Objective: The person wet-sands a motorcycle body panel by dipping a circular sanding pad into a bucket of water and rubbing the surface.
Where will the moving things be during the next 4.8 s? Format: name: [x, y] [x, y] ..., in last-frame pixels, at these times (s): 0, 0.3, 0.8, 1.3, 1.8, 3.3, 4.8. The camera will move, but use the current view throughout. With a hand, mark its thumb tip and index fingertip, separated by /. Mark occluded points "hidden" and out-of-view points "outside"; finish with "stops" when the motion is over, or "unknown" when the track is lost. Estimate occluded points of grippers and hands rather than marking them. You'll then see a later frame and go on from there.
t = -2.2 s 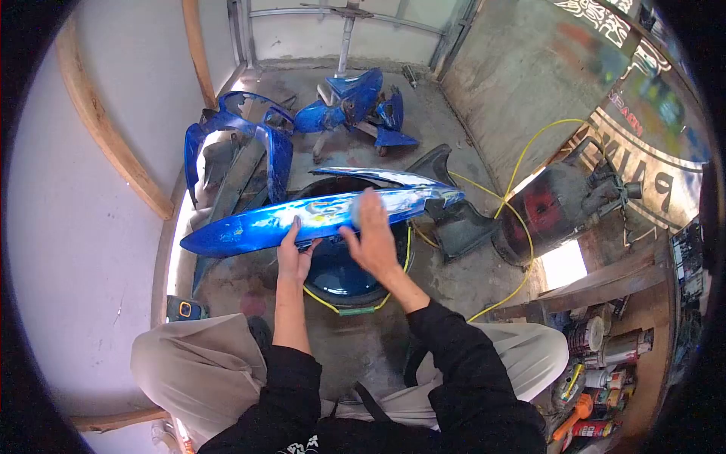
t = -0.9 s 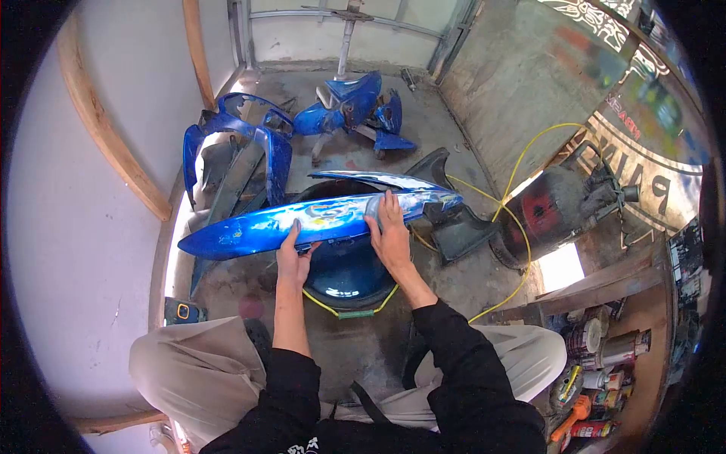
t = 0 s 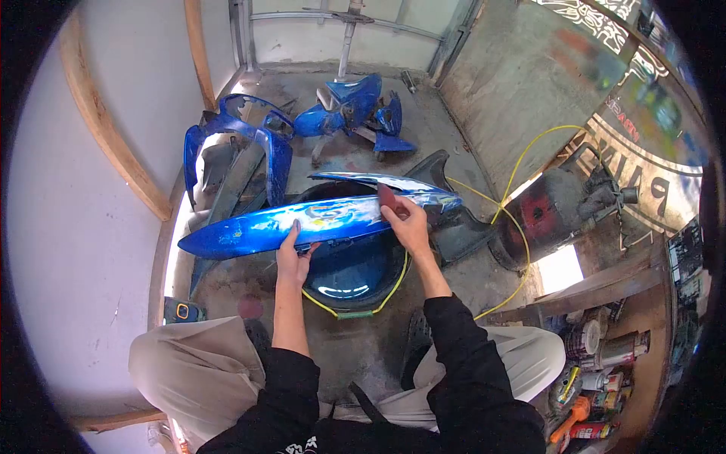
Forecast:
round sanding pad: [388, 199] [379, 199] [403, 203] [388, 206] [399, 205] [398, 201] [393, 202]
right hand: [383, 207]/[387, 196] [378, 205]/[385, 193] [401, 208]/[402, 194] [384, 210]/[385, 198] [395, 212]/[397, 200] [391, 208]/[393, 197] [389, 207]/[390, 193]

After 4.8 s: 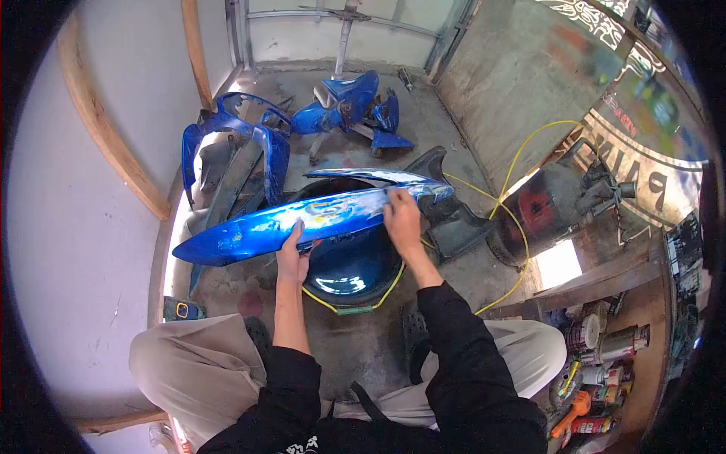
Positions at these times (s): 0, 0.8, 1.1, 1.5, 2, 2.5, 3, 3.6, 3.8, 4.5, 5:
round sanding pad: [391, 197] [382, 200] [385, 199] [399, 192] [398, 192] [398, 196] [396, 197] [372, 217] [325, 241] [347, 227] [342, 226]
right hand: [387, 202]/[389, 189] [380, 205]/[380, 191] [381, 205]/[382, 194] [394, 195]/[396, 187] [392, 197]/[394, 185] [391, 201]/[393, 191] [388, 201]/[390, 190] [368, 224]/[369, 213] [329, 251]/[325, 235] [345, 238]/[345, 224] [340, 238]/[339, 223]

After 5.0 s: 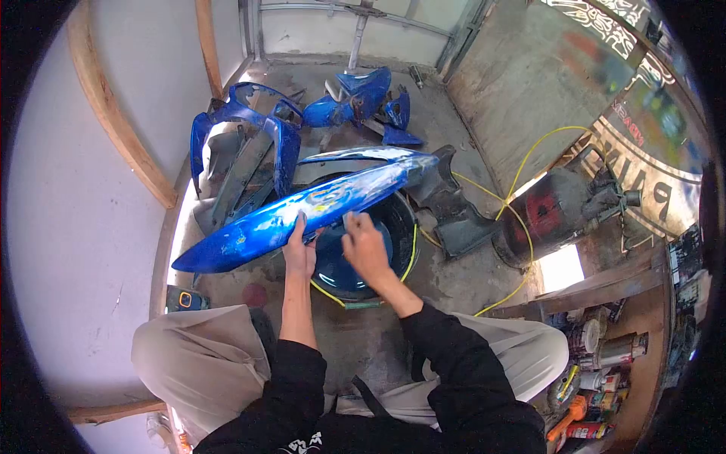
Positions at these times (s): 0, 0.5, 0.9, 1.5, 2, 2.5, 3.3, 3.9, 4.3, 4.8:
round sanding pad: [349, 220] [386, 206] [333, 223] [366, 242] [370, 253] [357, 251] [362, 250] [366, 248] [357, 259] [369, 246]
right hand: [347, 232]/[347, 217] [379, 209]/[379, 197] [336, 236]/[332, 221] [366, 233]/[360, 231] [371, 250]/[372, 246] [360, 252]/[361, 248] [363, 245]/[363, 243] [371, 239]/[367, 231] [366, 244]/[354, 239] [379, 232]/[366, 230]

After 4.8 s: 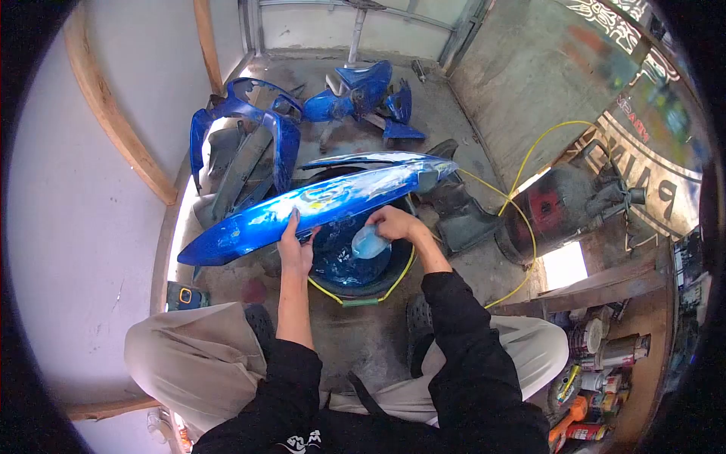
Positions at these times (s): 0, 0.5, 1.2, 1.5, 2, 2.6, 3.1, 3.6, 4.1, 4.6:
long blue motorcycle side panel: [321, 202] [298, 212] stops
round sanding pad: [369, 242] [356, 221] [353, 204] [368, 242] [361, 257] [358, 225] [366, 177] [370, 235] [361, 257] [352, 247]
left hand: [293, 208]/[295, 200] [258, 216]/[261, 205] [258, 220]/[260, 210] stops
right hand: [379, 228]/[366, 226] [369, 206]/[355, 201] [364, 189]/[351, 186] [371, 231]/[368, 229] [369, 243]/[361, 238] [365, 217]/[351, 212] [379, 166]/[367, 159] [371, 223]/[362, 219] [366, 245]/[354, 241] [358, 235]/[345, 232]

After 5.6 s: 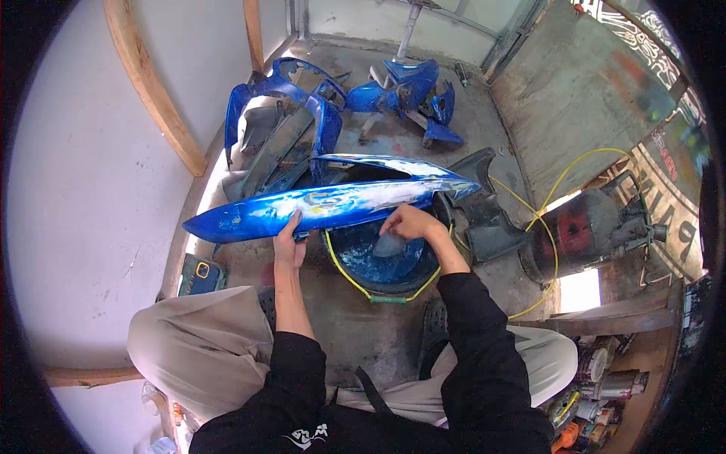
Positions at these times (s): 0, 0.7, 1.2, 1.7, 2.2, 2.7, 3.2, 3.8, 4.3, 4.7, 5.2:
round sanding pad: [389, 244] [388, 253] [407, 194] [411, 201] [405, 221] [399, 238] [417, 175] [433, 178] [427, 217] [413, 200] [413, 190]
right hand: [394, 226]/[382, 227] [399, 243]/[386, 241] [416, 177]/[410, 171] [423, 186]/[413, 182] [397, 243]/[389, 238] [407, 225]/[394, 223] [433, 163]/[421, 158] [448, 172]/[437, 165] [434, 198]/[427, 195] [424, 189]/[419, 180] [419, 182]/[422, 177]

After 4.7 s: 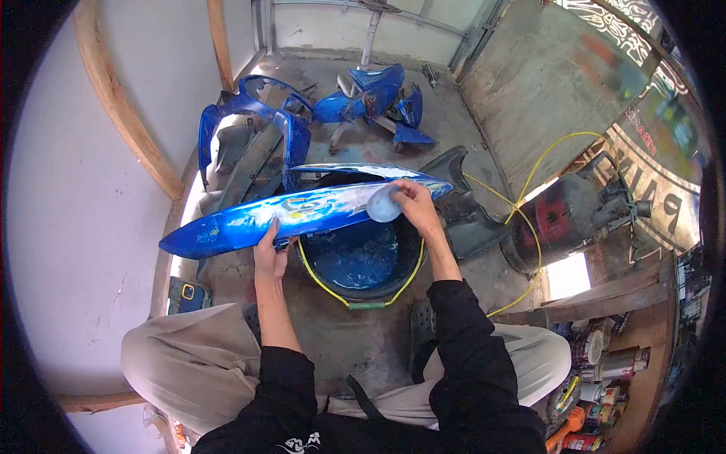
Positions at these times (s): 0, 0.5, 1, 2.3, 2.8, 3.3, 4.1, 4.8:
long blue motorcycle side panel: [309, 210] [315, 209] [314, 211] [313, 199] [315, 208] [318, 191] [314, 217] [316, 216]
round sanding pad: [383, 204] [383, 195] [383, 196] [384, 196] [404, 194] [401, 201] [333, 220] [366, 213]
left hand: [274, 216]/[276, 206] [272, 215]/[276, 214] [283, 230]/[283, 253] [284, 192]/[294, 181] [297, 200]/[299, 185] [305, 181]/[310, 163] [301, 212]/[307, 197] [297, 210]/[304, 194]
right hand: [393, 193]/[387, 184] [388, 187]/[391, 181] [388, 187]/[388, 179] [390, 186]/[391, 179] [408, 185]/[408, 180] [407, 197]/[408, 184] [331, 251]/[331, 214] [342, 233]/[367, 198]

